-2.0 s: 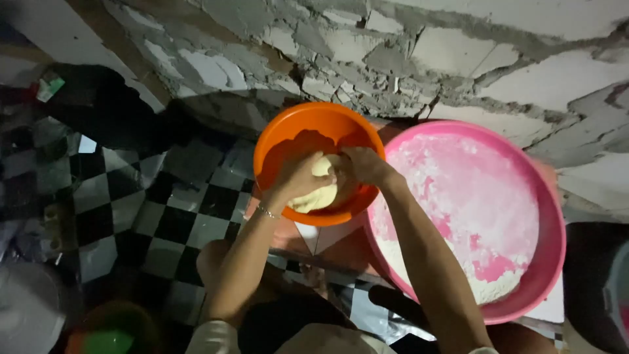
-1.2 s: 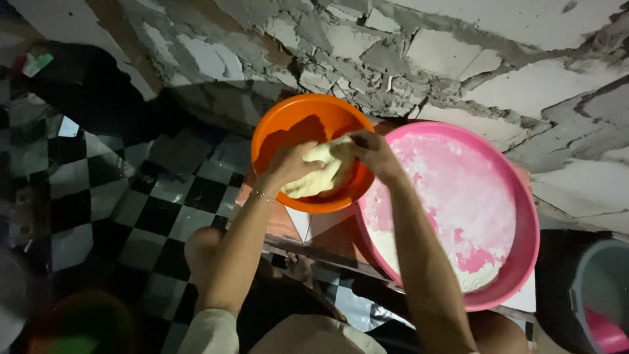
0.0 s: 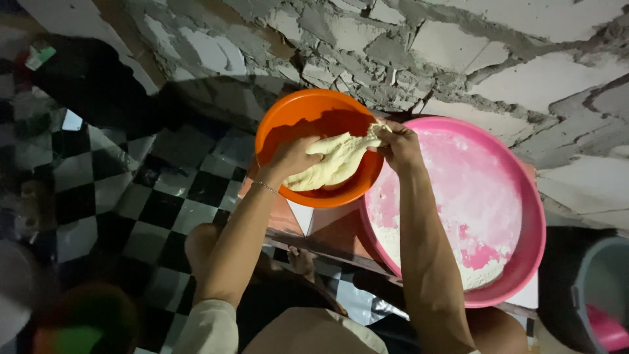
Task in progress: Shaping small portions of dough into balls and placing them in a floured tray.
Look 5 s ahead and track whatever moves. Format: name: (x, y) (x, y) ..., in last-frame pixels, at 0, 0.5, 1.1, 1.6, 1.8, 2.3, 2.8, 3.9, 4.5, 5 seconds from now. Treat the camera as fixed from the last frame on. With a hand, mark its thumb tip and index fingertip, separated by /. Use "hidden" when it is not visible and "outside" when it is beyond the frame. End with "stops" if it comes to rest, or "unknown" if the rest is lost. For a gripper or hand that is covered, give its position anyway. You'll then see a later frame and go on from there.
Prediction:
large lump of pale dough: (326, 163) (336, 166) (359, 151) stops
small piece of dough: (378, 133) (475, 122) (441, 159) (414, 189) (403, 201) (420, 216) (433, 226) hidden (399, 197) (418, 191)
left hand: (325, 159)/(321, 140) (328, 159)/(328, 136) (399, 150)/(416, 148) (414, 186)/(421, 179) (391, 186)/(401, 184) (428, 227)/(422, 222) (418, 222)/(417, 222) (425, 203)/(427, 200) (395, 170)/(418, 177) (412, 165)/(441, 160)
right hand: (375, 128)/(378, 122) (489, 110)/(480, 110) (416, 203)/(408, 177) (403, 210)/(420, 162) (424, 221)/(413, 179) (418, 227)/(424, 206) (423, 227)/(426, 223) (421, 208)/(415, 200) (420, 252)/(424, 239) (426, 238)/(424, 212)

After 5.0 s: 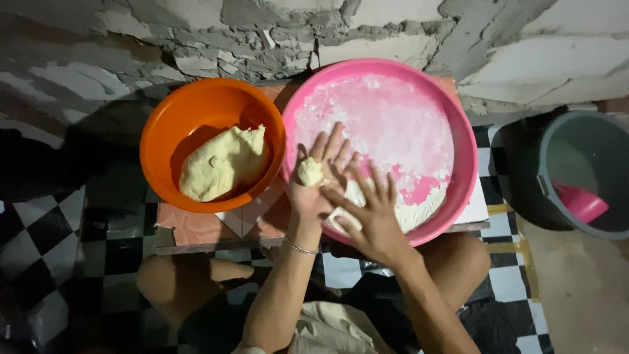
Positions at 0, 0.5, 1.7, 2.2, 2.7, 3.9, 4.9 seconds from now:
left hand: (295, 144)/(321, 130) (346, 172)/(356, 153) (313, 157)/(348, 132) (286, 153)/(342, 124) (326, 208)/(324, 186) (300, 169)/(343, 147) (300, 176)/(334, 149)
right hand: (333, 218)/(324, 191) (329, 169)/(327, 136) (296, 210)/(284, 178) (312, 211)/(294, 183) (341, 223)/(329, 204) (310, 219)/(287, 185) (303, 199)/(312, 162)

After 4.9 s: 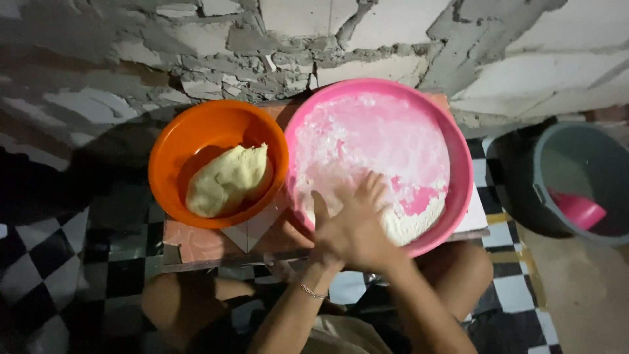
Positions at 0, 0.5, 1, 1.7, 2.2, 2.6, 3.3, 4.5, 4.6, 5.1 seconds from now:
left hand: (304, 197)/(335, 171) (289, 202)/(338, 164) (290, 203)/(343, 178) (287, 209)/(345, 180) (292, 200)/(337, 180) (279, 207)/(323, 179) (266, 203)/(314, 170) (339, 224)/(335, 205) (336, 223)/(335, 210) (339, 230)/(341, 221)
right hand: (306, 219)/(314, 184) (323, 256)/(328, 187) (331, 237)/(312, 205) (318, 256)/(299, 221) (315, 234)/(304, 201) (312, 232)/(293, 202) (310, 246)/(293, 209) (341, 228)/(337, 202) (330, 241)/(337, 210) (338, 226)/(343, 242)

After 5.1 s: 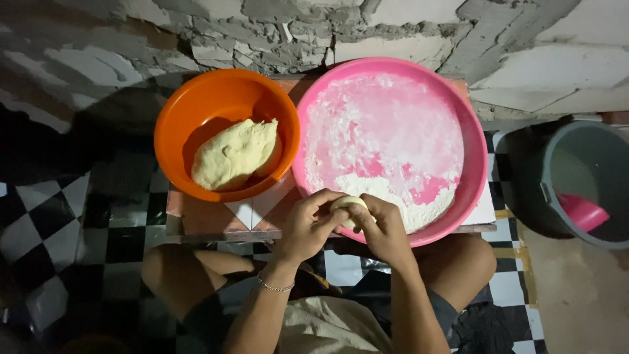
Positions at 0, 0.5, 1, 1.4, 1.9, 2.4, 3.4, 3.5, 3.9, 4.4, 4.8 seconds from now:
small piece of dough: (349, 210) (348, 220) (351, 216) (362, 225) (354, 225) (353, 222) (353, 212) (351, 213) (349, 218) (358, 217) (348, 208)
left hand: (350, 211)/(353, 201) (354, 213)/(353, 213) (361, 220)/(356, 212) (359, 226)/(356, 227) (349, 211)/(357, 203) (357, 215)/(355, 218) (351, 214)/(343, 220) (348, 200)/(347, 210) (354, 208)/(350, 217) (361, 215)/(357, 216) (345, 199)/(349, 200)
right hand: (349, 207)/(352, 223) (356, 203)/(358, 237) (366, 203)/(363, 233) (363, 215)/(367, 237) (354, 213)/(360, 243) (367, 202)/(365, 238) (359, 197)/(365, 227) (359, 200)/(368, 226) (360, 196)/(356, 221) (368, 191)/(363, 208) (364, 195)/(355, 199)

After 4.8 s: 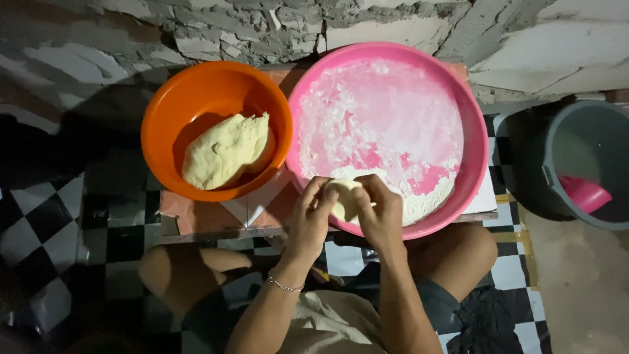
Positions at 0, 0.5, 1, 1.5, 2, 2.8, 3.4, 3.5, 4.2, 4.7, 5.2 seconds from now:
small piece of dough: (344, 199) (353, 200) (343, 204) (348, 205) (359, 216) (344, 217) (338, 219) (336, 217) (338, 221) (349, 206) (340, 212)
left hand: (340, 190)/(345, 191) (348, 192)/(351, 197) (341, 192)/(346, 191) (350, 199)/(347, 215) (352, 199)/(352, 203) (348, 192)/(350, 203) (336, 196)/(337, 205) (331, 192)/(333, 203) (349, 205)/(341, 181) (353, 213)/(347, 212) (346, 203)/(341, 212)
right hand: (359, 185)/(351, 190) (375, 184)/(360, 190) (364, 181)/(351, 195) (372, 176)/(346, 199) (389, 182)/(366, 208) (362, 186)/(352, 212) (348, 188)/(347, 213) (344, 190)/(346, 214) (351, 196)/(339, 204) (359, 189)/(349, 199) (347, 192)/(343, 200)

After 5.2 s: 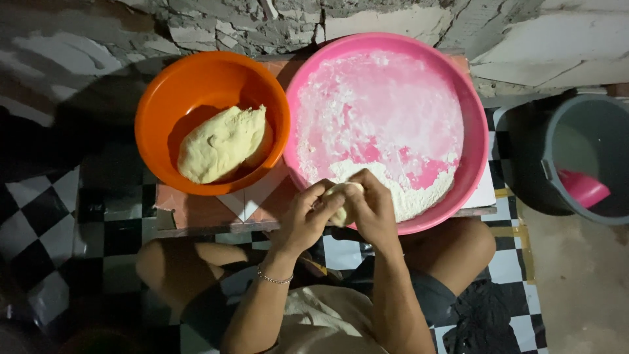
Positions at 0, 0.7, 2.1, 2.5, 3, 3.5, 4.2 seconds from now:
left hand: (347, 195)/(342, 204) (349, 202)/(341, 199) (331, 183)/(333, 204) (343, 187)/(340, 203) (355, 197)/(351, 206) (340, 187)/(341, 192) (346, 189)/(347, 195)
right hand: (348, 183)/(344, 192) (350, 182)/(349, 197) (348, 186)/(354, 215) (352, 180)/(351, 207) (380, 179)/(357, 197) (363, 179)/(356, 204) (358, 180)/(353, 207)

